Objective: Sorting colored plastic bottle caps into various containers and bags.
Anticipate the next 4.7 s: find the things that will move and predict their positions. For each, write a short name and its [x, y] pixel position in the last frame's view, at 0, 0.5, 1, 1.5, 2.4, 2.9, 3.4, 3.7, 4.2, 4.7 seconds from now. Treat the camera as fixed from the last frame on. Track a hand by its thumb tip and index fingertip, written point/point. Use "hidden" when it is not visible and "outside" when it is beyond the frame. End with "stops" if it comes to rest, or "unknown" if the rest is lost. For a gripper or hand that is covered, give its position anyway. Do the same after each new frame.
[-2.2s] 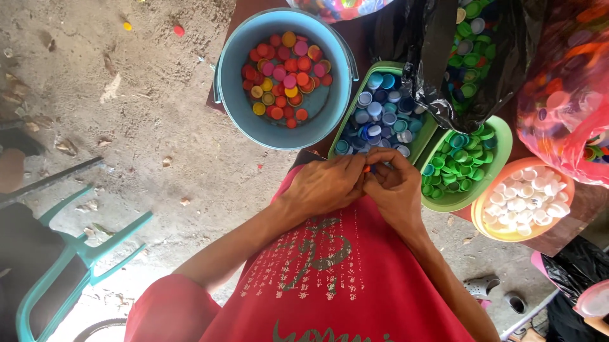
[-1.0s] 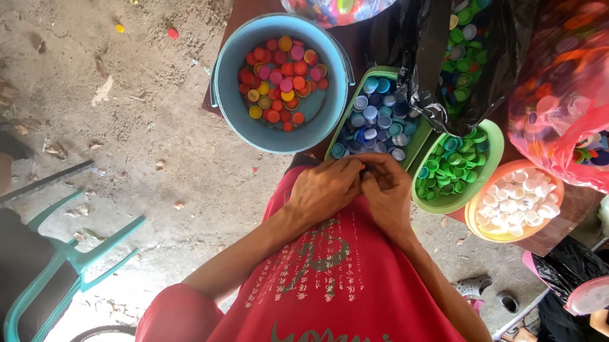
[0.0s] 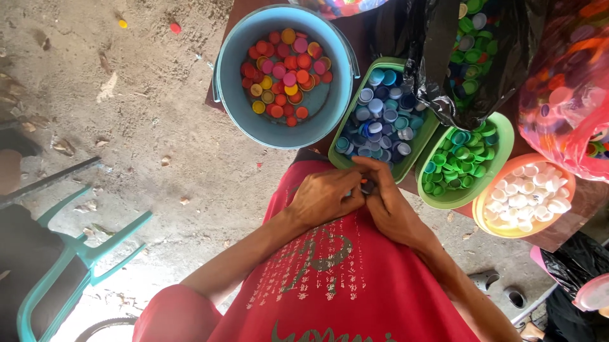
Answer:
dark blue bottle cap: [367, 187] [368, 183] [386, 167] hidden hidden hidden hidden hidden hidden hidden
green bottle cap: hidden hidden hidden [330, 161] [433, 193] [501, 214] stops
teal bottle cap: hidden hidden hidden [329, 142] [375, 166] [385, 175] [373, 171] [365, 169] [323, 151] [329, 163]
left hand: [356, 188]/[353, 183] [359, 185]/[353, 177] [294, 101]/[294, 103] [323, 120]/[336, 137] [375, 151]/[386, 165] [383, 158]/[396, 173] [376, 157]/[391, 172] [365, 149]/[375, 164] [326, 133]/[329, 147] [335, 150]/[342, 154]
right hand: [371, 195]/[357, 159] [364, 197]/[372, 174] [386, 171]/[391, 159] [399, 168]/[406, 154] [432, 198]/[435, 187] [417, 211]/[439, 196] [381, 211]/[399, 193] [407, 178]/[412, 161] [414, 168]/[413, 158] [357, 177]/[359, 174]

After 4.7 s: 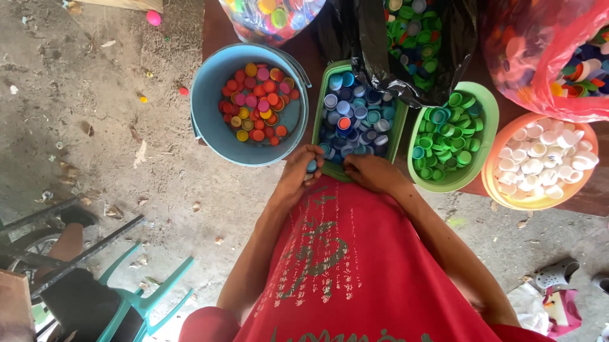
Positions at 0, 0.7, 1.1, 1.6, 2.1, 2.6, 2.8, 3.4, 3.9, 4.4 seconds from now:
teal bottle cap: [311, 166] hidden hidden [331, 177] [331, 174] [320, 164] [319, 167] [317, 175] [328, 178] [341, 182]
red-orange bottle cap: hidden [352, 166] [353, 169] [358, 174] [373, 168] [386, 163] [392, 157] hidden hidden hidden
orange bottle cap: [344, 123] [344, 123] [344, 123] [344, 123] [344, 123] [344, 123] [344, 123] [350, 127] [354, 136] [359, 165]
blue bottle cap: [344, 124] [344, 124] [344, 124] [344, 124] [344, 124] [344, 124] [344, 124] [350, 129] [354, 138] hidden
left hand: [312, 153]/[321, 155] [345, 161]/[342, 180] [348, 167]/[350, 180] [354, 171]/[353, 187] [355, 168]/[350, 184] [352, 164]/[345, 147] [343, 169]/[330, 147] [335, 173]/[323, 176] [336, 154]/[334, 163] [354, 155]/[354, 179]
right hand: [346, 173]/[349, 170] [352, 176]/[352, 160] [356, 176]/[357, 161] [363, 184]/[359, 165] [362, 175]/[359, 159] [387, 161]/[383, 154] [393, 155]/[388, 149] [351, 132]/[356, 122] [348, 143]/[357, 131] [363, 175]/[367, 157]

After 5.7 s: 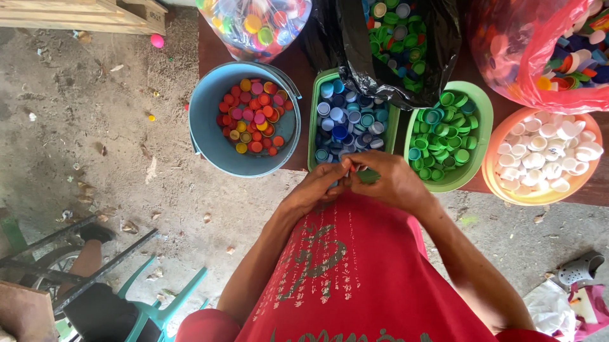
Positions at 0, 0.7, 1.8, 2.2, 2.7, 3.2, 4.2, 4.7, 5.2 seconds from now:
teal bottle cap: [334, 184] hidden [326, 160] [327, 155] [352, 138] hidden hidden hidden hidden
white bottle cap: hidden hidden [325, 174] [321, 170] hidden hidden [575, 189] hidden hidden
orange bottle cap: [346, 165] hidden [302, 114] hidden hidden hidden hidden hidden hidden
left hand: [345, 161]/[344, 184] [351, 166]/[348, 187] [322, 144]/[333, 159] [319, 146]/[333, 138] [329, 147]/[330, 135] [366, 154]/[350, 130] [435, 176]/[428, 157] [452, 191]/[442, 171] [426, 175]/[410, 159]
right hand: [350, 180]/[344, 159] [355, 166]/[346, 156] [363, 135]/[351, 118] [335, 154]/[334, 137] [353, 150]/[353, 127] [368, 154]/[359, 150] [580, 180]/[563, 177] outside [513, 88]/[543, 34]

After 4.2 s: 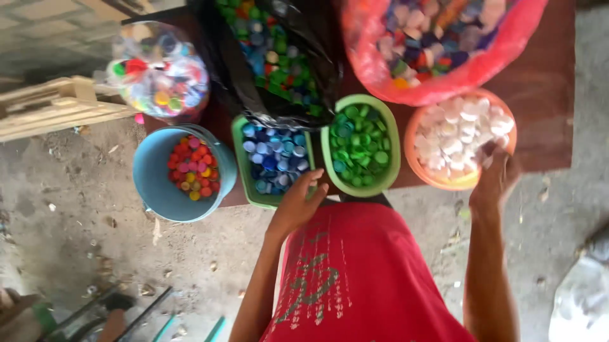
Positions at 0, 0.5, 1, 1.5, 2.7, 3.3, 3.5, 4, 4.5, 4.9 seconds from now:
left hand: [326, 188]/[322, 171] [348, 197]/[340, 180] [324, 188]/[313, 176] [322, 182]/[311, 169] [319, 182]/[311, 170] [319, 180]/[309, 169] stops
right hand: [487, 151]/[475, 153] [482, 114]/[496, 94] [388, 89]/[391, 40] [390, 55]/[392, 24] [424, 3]/[410, 22] [434, 18]/outside [419, 59]/[414, 28] outside [416, 75]/[407, 64] outside

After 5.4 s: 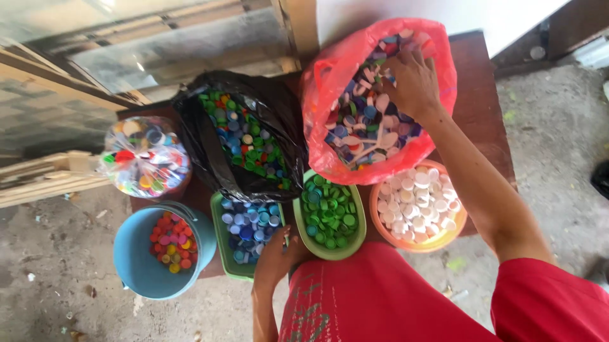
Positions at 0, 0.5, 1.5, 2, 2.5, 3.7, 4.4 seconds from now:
left hand: [295, 239]/[288, 226] [303, 231]/[304, 219] [380, 114]/[382, 100] [377, 131]/[371, 123] [377, 129]/[371, 120] [376, 134]/[369, 128] [372, 136]/[367, 129]
right hand: [385, 83]/[383, 72] [405, 79]/[404, 78] [398, 120]/[403, 112] [375, 102]/[376, 62] [372, 106]/[373, 76] [369, 99]/[372, 83] [369, 99]/[376, 86]

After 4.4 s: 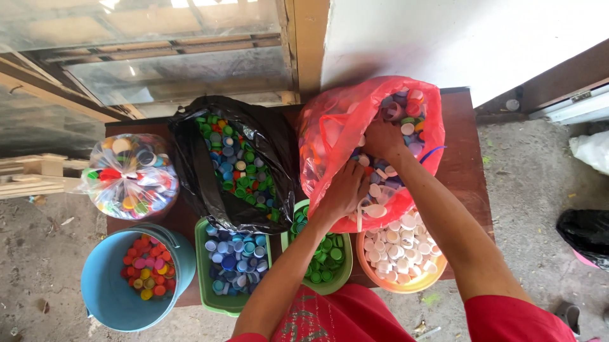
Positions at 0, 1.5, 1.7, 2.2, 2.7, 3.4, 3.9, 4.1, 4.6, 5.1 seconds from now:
handful of mixed bottle caps: hidden [393, 118] [397, 133] [402, 142] [400, 148] [378, 161] [370, 176] [364, 183] [348, 198] [336, 217]
wide orange bottle cap: hidden hidden hidden hidden hidden [409, 160] [386, 179] [380, 187] [367, 208] [355, 225]
left hand: [368, 181]/[363, 173] [366, 183]/[361, 177] [365, 182]/[359, 177] [364, 181]/[359, 178] [363, 182]/[359, 177] [351, 143]/[371, 134] [345, 154]/[364, 144] [348, 159]/[361, 154] [331, 175]/[354, 168] [314, 199]/[336, 190]
right hand: [365, 143]/[373, 131] [380, 130]/[381, 124] [385, 131]/[383, 131] [400, 121]/[393, 128] [398, 126]/[391, 137] [397, 143]/[384, 144] [407, 164]/[377, 147] [407, 184]/[382, 156] [416, 192]/[385, 171] [383, 213]/[364, 194]

